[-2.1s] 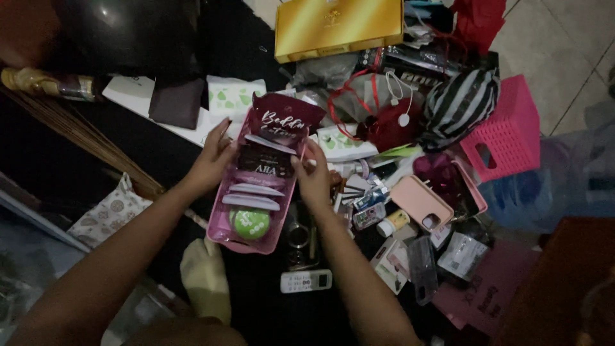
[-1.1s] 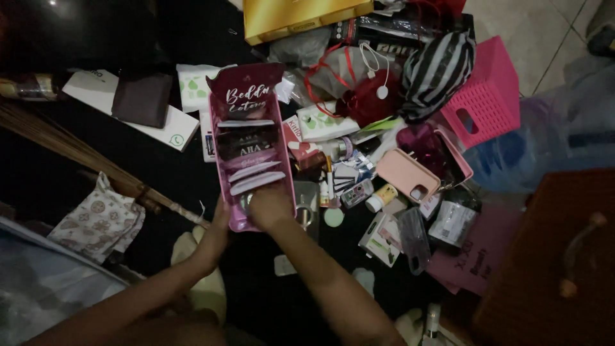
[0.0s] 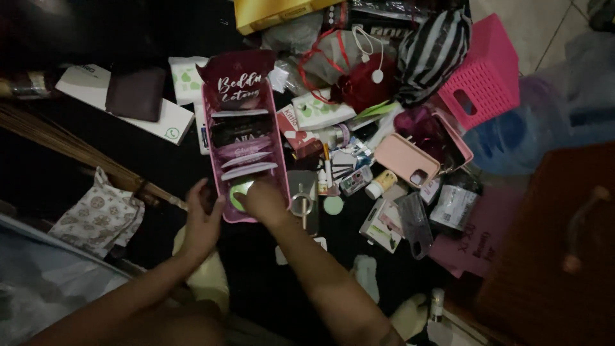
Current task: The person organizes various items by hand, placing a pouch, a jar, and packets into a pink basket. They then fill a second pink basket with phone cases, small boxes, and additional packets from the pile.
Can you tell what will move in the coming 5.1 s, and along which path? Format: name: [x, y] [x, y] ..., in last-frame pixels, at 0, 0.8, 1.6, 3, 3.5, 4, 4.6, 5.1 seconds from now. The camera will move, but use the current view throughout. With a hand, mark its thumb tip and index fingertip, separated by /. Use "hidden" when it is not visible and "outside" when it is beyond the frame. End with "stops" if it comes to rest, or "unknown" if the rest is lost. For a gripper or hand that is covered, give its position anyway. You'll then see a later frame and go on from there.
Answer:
round jar with green lid: [244, 196] [259, 210] [252, 207] [241, 195] stops
small white box: [382, 224] [382, 224] [378, 238] [284, 145] [276, 177] [272, 178] [279, 188] [274, 190]
grey starburst phone case: [414, 225] [422, 221] [413, 270] stops
left hand: [223, 197]/[207, 177] [244, 211]/[246, 180] [242, 212]/[247, 183] [249, 210]/[254, 207] [255, 208]/[259, 198] [248, 209]/[250, 203] [245, 230]/[248, 216] [249, 226]/[263, 208]
right hand: [236, 198]/[247, 188] [409, 233]/[419, 225] [380, 245]/[395, 217] [266, 169]/[274, 141] [271, 181]/[285, 150] [266, 184]/[290, 152] [274, 190]/[277, 173] [294, 193]/[300, 178]

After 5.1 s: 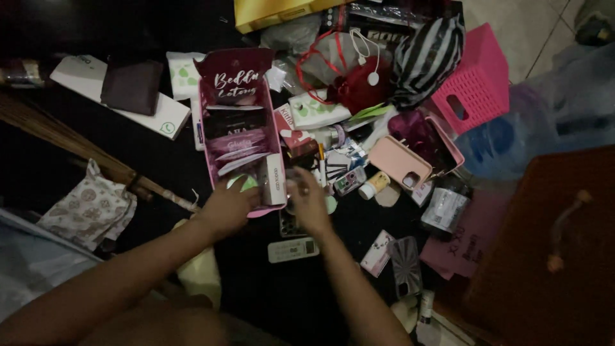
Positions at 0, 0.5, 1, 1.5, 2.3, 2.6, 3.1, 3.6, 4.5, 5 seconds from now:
round jar with green lid: [242, 186] [238, 185] [228, 188] stops
small yellow bottle with white cap: [375, 185] [379, 193] [374, 204] stops
clear packet of pink capsules: [422, 192] [422, 192] [424, 193] [435, 199] [286, 108] [273, 106] [270, 109] [261, 116] [263, 122] [263, 122]
left hand: [244, 214]/[259, 198] [238, 211]/[246, 203] [233, 232]/[247, 208] [220, 233]/[232, 210] [224, 232]/[237, 205] [225, 231]/[237, 203] [225, 232]/[237, 203] [225, 230]/[240, 200] [199, 131]/[198, 121] [182, 179]/[189, 173]
right hand: [290, 184]/[296, 170] [365, 199]/[384, 189] [420, 196]/[412, 190] [454, 211]/[444, 209] [309, 77]/[310, 72] [280, 72]/[284, 73] [273, 70]/[276, 74] [251, 93]/[273, 77] [274, 122]/[274, 110] [321, 141]/[333, 126]

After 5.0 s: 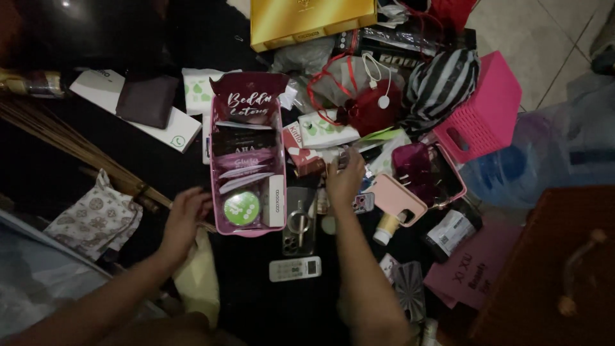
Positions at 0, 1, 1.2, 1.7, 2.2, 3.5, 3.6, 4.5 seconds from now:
light pink perforated basket with pouches: [248, 163] [248, 163] [248, 163] [248, 163] [248, 163] [245, 158] [239, 153] [152, 70]
small round jar with silver lid: [342, 158] [365, 232] stops
thin white and orange tube: [330, 185] [330, 185] [330, 185] [330, 185] [324, 212] [332, 232] stops
left hand: [195, 194]/[201, 187] [212, 250]/[219, 265] [211, 249]/[219, 263] [222, 253]/[227, 255] [216, 267]/[214, 286] [220, 198]/[215, 169] [207, 184]/[205, 159] [113, 97]/[107, 86]
right hand: [333, 161]/[346, 147] [366, 177]/[368, 170] [367, 173]/[369, 164] [356, 193]/[361, 187] [326, 213]/[330, 209] [264, 198]/[277, 170] [257, 196]/[272, 168] [161, 118]/[193, 91]

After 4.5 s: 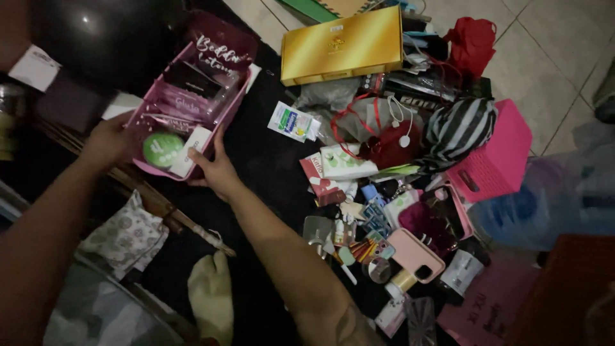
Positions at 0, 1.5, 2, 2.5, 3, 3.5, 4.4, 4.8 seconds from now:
hot pink plastic basket: [496, 152] [507, 145] [602, 134] [328, 185] [257, 201] [277, 207] [272, 211] [274, 211]
translucent magenta phone case: [423, 225] [423, 225] [423, 225] [423, 225] [423, 225] [423, 225] [424, 227] [439, 222]
left hand: [145, 129]/[140, 118] [238, 241]/[240, 211] [234, 242]/[235, 214] [230, 235]/[211, 192] [213, 240]/[212, 229] [223, 279]/[217, 237] [194, 249]/[193, 236] [233, 245]/[232, 205]
right hand: [190, 153]/[221, 126] [455, 176]/[505, 159] [522, 180]/outside [406, 160]/[394, 134] [286, 140]/[286, 142] [318, 199]/[337, 174] [433, 227]/[447, 217] [456, 227]/[461, 227]

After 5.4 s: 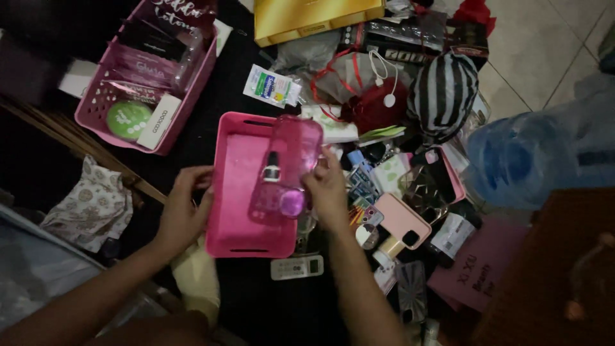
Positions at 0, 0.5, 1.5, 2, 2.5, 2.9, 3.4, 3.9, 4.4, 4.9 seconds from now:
translucent magenta phone case: [286, 168] [273, 185] [259, 189] [253, 204] [271, 203] [257, 205] [260, 203] [259, 202] [264, 203] [258, 202]
clear phone case with gold geometric pattern: [424, 192] [424, 192] [424, 192] [414, 185] [311, 193] [258, 207] [262, 209] [260, 206] [264, 207] hidden
peach phone case: [403, 221] [403, 221] [403, 221] [403, 221] [403, 221] [403, 221] [397, 215] [424, 204] [287, 246] [269, 221]
left hand: [215, 190]/[212, 167] [247, 219]/[251, 188] [245, 194]/[254, 178] [232, 194]/[238, 184] [249, 190]/[265, 177] [253, 196]/[254, 178] [254, 199]/[255, 177] [250, 198]/[252, 175] [258, 195]/[269, 190] [264, 201]/[267, 189]
right hand: [304, 173]/[319, 146] [257, 200]/[271, 173] [332, 191]/[332, 182] [416, 192]/[435, 183] [289, 205]/[287, 193] [261, 203]/[291, 165] [405, 214]/[421, 202] [446, 206]/[448, 203] [304, 191]/[299, 178] [265, 171]/[282, 164]

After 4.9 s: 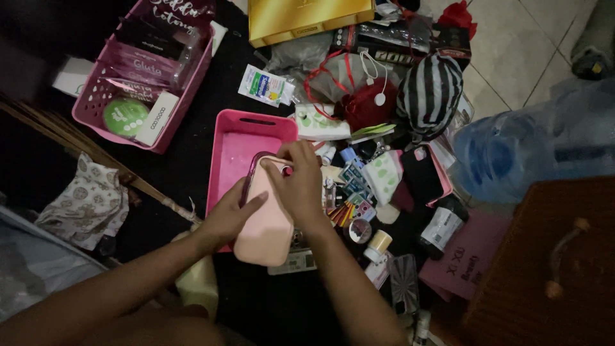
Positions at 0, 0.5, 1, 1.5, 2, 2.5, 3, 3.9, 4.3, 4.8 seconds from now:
translucent magenta phone case: [258, 194] [260, 192] [251, 192] [249, 194] [249, 193] [254, 190] [259, 188] [261, 180] [264, 182] [312, 167]
clear phone case with gold geometric pattern: hidden hidden hidden hidden hidden hidden hidden [262, 181] [265, 183] [313, 166]
peach phone case: [268, 211] [266, 201] [257, 197] [256, 200] [258, 197] [262, 195] [264, 194] [270, 179] [266, 183] [316, 172]
black phone case: [423, 174] [423, 174] [423, 167] [380, 200] [393, 194] stops
pink phone case: [439, 171] [439, 171] [439, 171] [439, 171] [435, 169] [491, 166] [284, 186] [258, 171] [249, 173] [231, 160]
left hand: [263, 193]/[265, 182] [257, 191]/[251, 172] [248, 187]/[247, 175] [247, 189]/[246, 176] [248, 188]/[248, 176] [252, 185]/[247, 169] [252, 175]/[259, 169] [258, 179]/[244, 154] [241, 176]/[241, 167] [219, 163]/[225, 160]
right hand: [265, 163]/[280, 157] [343, 154]/[347, 147] [416, 182]/[443, 178] [402, 198]/[405, 192] [427, 175]/[451, 160] [466, 177]/[478, 171] [286, 187]/[302, 163] [269, 187]/[287, 165] [277, 179]/[284, 162] [321, 175]/[338, 159]

